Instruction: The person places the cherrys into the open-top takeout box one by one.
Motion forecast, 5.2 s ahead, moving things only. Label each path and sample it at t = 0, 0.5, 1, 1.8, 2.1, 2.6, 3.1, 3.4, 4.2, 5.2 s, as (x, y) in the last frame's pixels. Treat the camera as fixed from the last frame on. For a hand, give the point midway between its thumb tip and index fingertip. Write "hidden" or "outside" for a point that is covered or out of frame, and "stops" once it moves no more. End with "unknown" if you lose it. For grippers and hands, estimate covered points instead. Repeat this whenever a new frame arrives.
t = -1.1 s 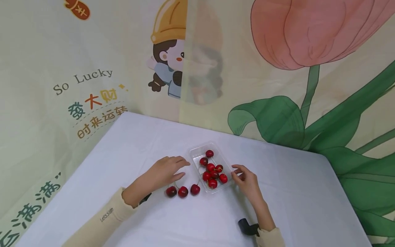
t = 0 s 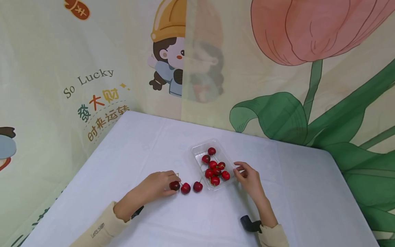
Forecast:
pair of red cherries: (180, 187) (180, 180) (192, 172) (209, 162) (208, 163) (207, 162) (208, 162) (206, 162) (202, 163) (201, 162)
left hand: (175, 189) (176, 183) (189, 174) (206, 164) (206, 164) (204, 164) (205, 165) (205, 165) (200, 165) (196, 191)

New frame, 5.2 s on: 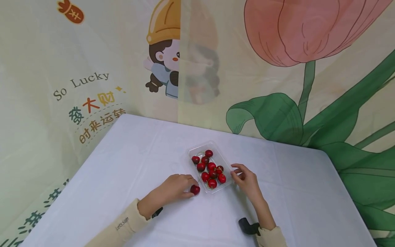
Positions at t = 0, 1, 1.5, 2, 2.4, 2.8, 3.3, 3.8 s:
single dark red cherry: (195, 189) (194, 190) (187, 186) (186, 178) (193, 172) (202, 168) (204, 168) (206, 167)
left hand: (194, 193) (193, 192) (185, 189) (184, 181) (192, 175) (201, 171) (205, 171) (207, 169)

